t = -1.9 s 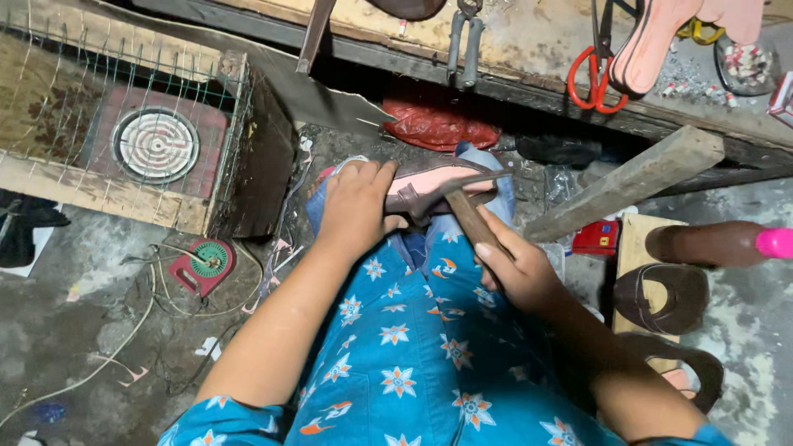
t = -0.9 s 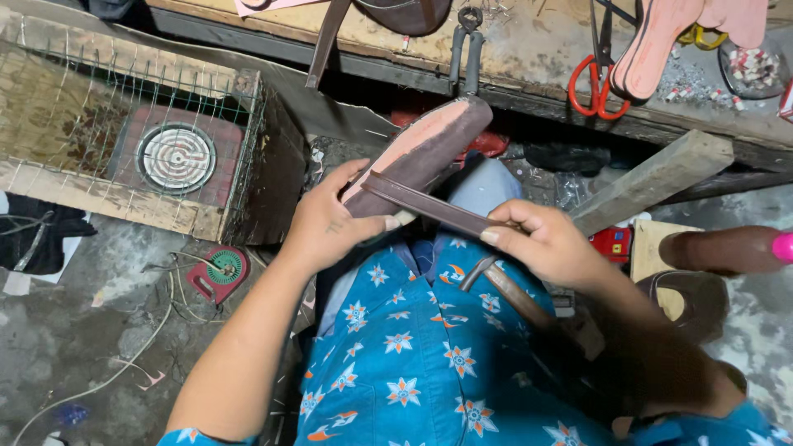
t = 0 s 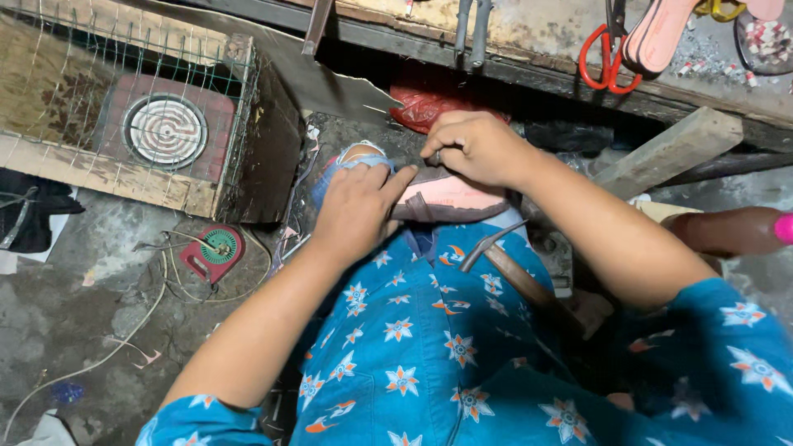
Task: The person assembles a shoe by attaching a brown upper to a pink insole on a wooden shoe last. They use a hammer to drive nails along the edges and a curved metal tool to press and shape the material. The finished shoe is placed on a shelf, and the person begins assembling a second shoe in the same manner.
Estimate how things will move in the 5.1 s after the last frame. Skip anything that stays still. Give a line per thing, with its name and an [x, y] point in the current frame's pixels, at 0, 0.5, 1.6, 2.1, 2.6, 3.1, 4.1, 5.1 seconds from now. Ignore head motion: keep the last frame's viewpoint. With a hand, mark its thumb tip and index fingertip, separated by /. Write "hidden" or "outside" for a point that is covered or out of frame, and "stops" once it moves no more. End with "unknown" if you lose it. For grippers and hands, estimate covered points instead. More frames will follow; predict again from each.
brown strap shoe on wooden last: [434, 197] [415, 190] [406, 186] [409, 184] [424, 168] [417, 174] [418, 177] [430, 163]
hammer with wooden handle and curved head: [518, 275] [518, 275] [518, 275] [518, 275] [512, 267] [464, 195] [461, 179] [495, 223]
left hand: [400, 225]/[414, 168] [414, 214]/[396, 162] [406, 204]/[393, 162] [407, 205]/[397, 178] [404, 198]/[389, 174] [408, 199]/[386, 182] [407, 198]/[390, 154] [401, 194]/[399, 133]
right hand: [444, 155]/[430, 157] [423, 170]/[410, 157] [424, 172]/[410, 165] [424, 192]/[403, 171] [507, 292]/[519, 272] [463, 217]/[466, 185] [475, 218]/[483, 178] [498, 257]/[503, 238]

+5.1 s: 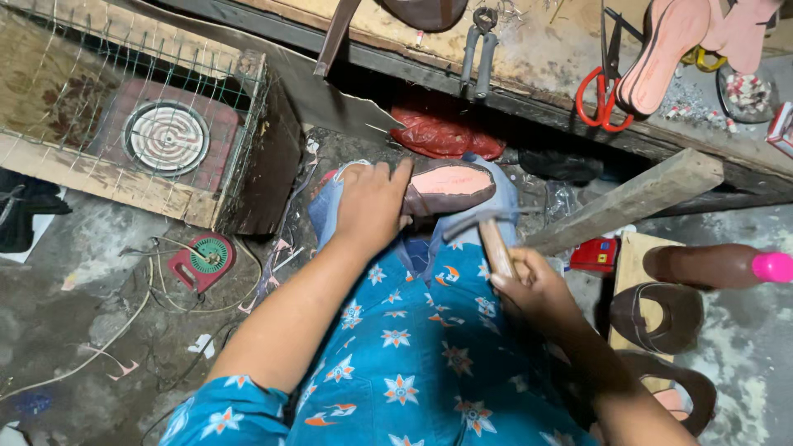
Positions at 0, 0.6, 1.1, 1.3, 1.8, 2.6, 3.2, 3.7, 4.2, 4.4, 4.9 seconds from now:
brown strap shoe on wooden last: [434, 188] [408, 197] [420, 200] [402, 189] [397, 197] [403, 194] [406, 195] [414, 191] [414, 191] [409, 188] [394, 193]
hammer with wooden handle and curved head: [497, 251] [527, 291] [548, 258] stops
left hand: [404, 217]/[405, 158] [378, 215]/[424, 201] [388, 201]/[435, 206] [365, 183]/[419, 188] [375, 183]/[401, 173] [351, 170]/[354, 161] [344, 169]/[358, 156] [348, 177]/[373, 162] [339, 177]/[369, 161] [366, 194]/[372, 156] [385, 188]/[373, 150]
right hand: [495, 283]/[500, 264] [526, 288]/[532, 283] [477, 189]/[461, 167] [453, 220]/[437, 200] [443, 266]/[429, 228] [501, 193]/[452, 209] [489, 201]/[450, 216] [489, 200]/[456, 210] [489, 197]/[454, 210] [484, 199]/[446, 218] [476, 207]/[414, 236]

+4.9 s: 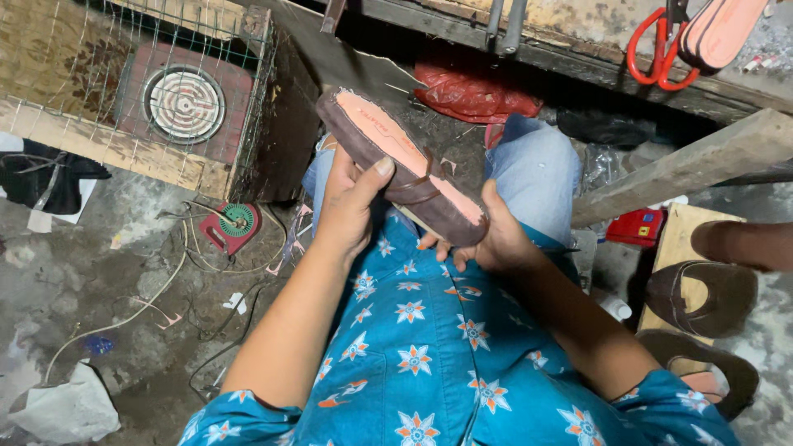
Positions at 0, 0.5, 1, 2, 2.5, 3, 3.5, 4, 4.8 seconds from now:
brown strap shoe on wooden last: [403, 168] [449, 165] [432, 159] [453, 188] [452, 187] [439, 191] [465, 222] [385, 148] [368, 157]
hammer with wooden handle and curved head: [551, 270] [551, 270] [551, 270] [551, 270] [551, 270] [551, 270] [551, 270] [555, 273] [519, 240]
left hand: [389, 166]/[378, 122] [435, 207]/[442, 131] [438, 209]/[428, 143] [430, 174]/[453, 119] [433, 169]/[451, 118] [463, 204]/[441, 157] [488, 243]/[491, 198] [410, 169]/[403, 120] [396, 171]/[392, 130]
right hand: [494, 182]/[427, 213] [474, 262]/[426, 243] [451, 253]/[425, 234] [427, 270]/[421, 211] [429, 272]/[419, 218] [422, 233]/[448, 174] [439, 252]/[432, 214] [464, 238]/[479, 200] [512, 222]/[515, 175]

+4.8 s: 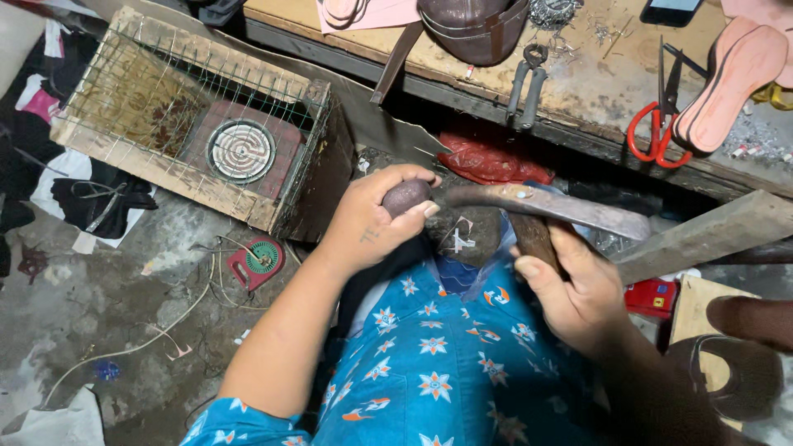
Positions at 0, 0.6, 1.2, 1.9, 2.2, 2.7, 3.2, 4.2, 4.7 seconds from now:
brown strap shoe on wooden last: [408, 199] [396, 202] [386, 205] [365, 177] [370, 179] [373, 190] [362, 184] [356, 191] [409, 240]
hammer with wooden handle and curved head: [535, 238] [491, 226] [471, 207] [469, 214] [474, 226] [477, 191] [480, 195] [600, 119] [600, 119]
left hand: [430, 212]/[429, 180] [419, 216]/[418, 178] [404, 221]/[401, 164] [383, 193]/[374, 146] [388, 196]/[382, 151] [392, 209]/[393, 165] [375, 193]/[372, 155] [286, 162]/[304, 148] [361, 207]/[406, 201]
right hand: [527, 265]/[530, 224] [478, 253]/[478, 216] [463, 230]/[470, 183] [451, 219]/[459, 181] [455, 229]/[470, 188] [474, 218]/[476, 163] [473, 215]/[474, 173] [487, 188]/[460, 192] [445, 298]/[451, 240]

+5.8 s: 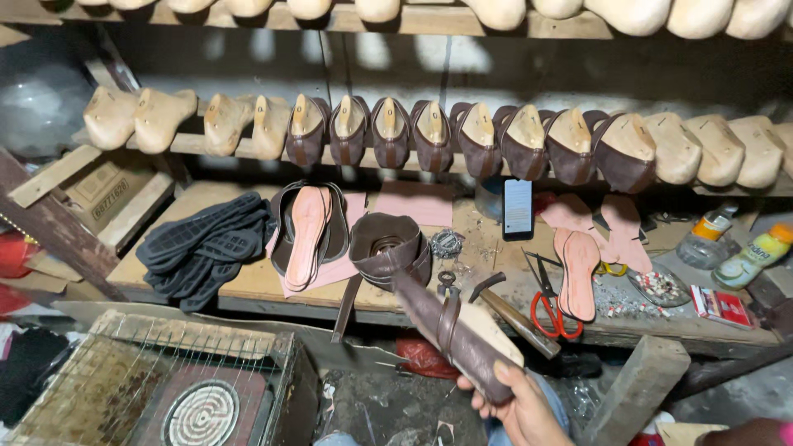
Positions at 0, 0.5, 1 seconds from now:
brown strap shoe on wooden last: [461, 337] [474, 405] [466, 371]
right hand: [503, 368]/[476, 361] [513, 430]/[498, 427] [518, 397]/[493, 381]

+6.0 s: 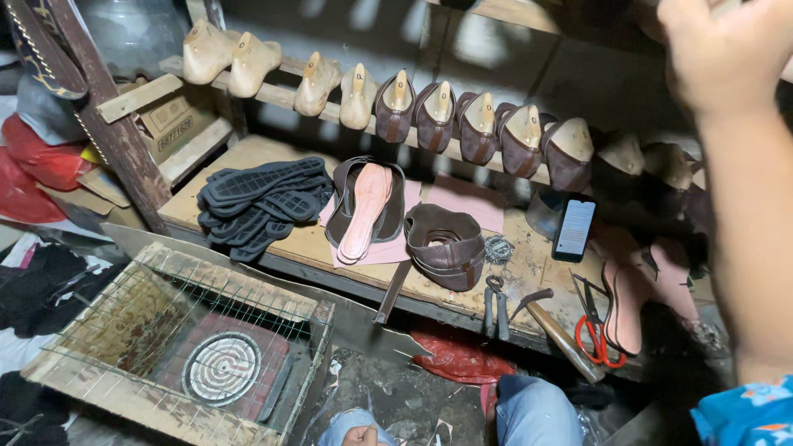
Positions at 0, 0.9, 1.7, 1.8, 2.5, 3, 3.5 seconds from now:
bare wooden shoe last: hidden [434, 435] [496, 443] [496, 443] [427, 356] [422, 350] [439, 359]
left hand: [382, 406]/[386, 415] [450, 442]/[444, 421] outside/[457, 431] outside/[456, 435] [420, 415]/[453, 378] [417, 392]/[446, 370] [429, 398]/[459, 384]
right hand: [681, 27]/outside outside [518, 413]/[522, 422] [514, 406]/[519, 423] [535, 417]/[538, 418] [541, 418]/[543, 420] [544, 420]/[546, 422]

